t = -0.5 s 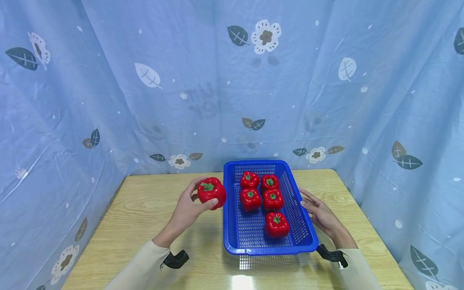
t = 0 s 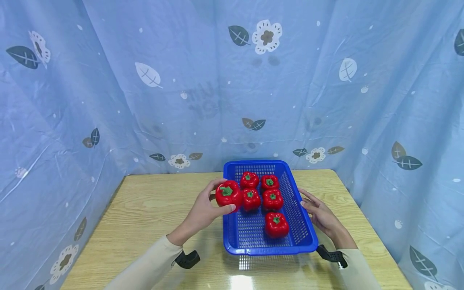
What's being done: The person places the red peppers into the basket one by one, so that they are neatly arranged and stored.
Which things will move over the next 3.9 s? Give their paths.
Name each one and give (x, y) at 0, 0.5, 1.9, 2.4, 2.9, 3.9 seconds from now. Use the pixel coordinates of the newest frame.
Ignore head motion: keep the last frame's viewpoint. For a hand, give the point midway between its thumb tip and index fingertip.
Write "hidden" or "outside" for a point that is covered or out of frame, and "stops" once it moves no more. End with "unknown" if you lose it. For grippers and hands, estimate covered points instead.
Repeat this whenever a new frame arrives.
red bell pepper: (229, 196) (243, 204) (254, 222) (254, 223) (254, 223) (246, 225)
left hand: (232, 194) (245, 205) (257, 225) (256, 227) (257, 222) (238, 205)

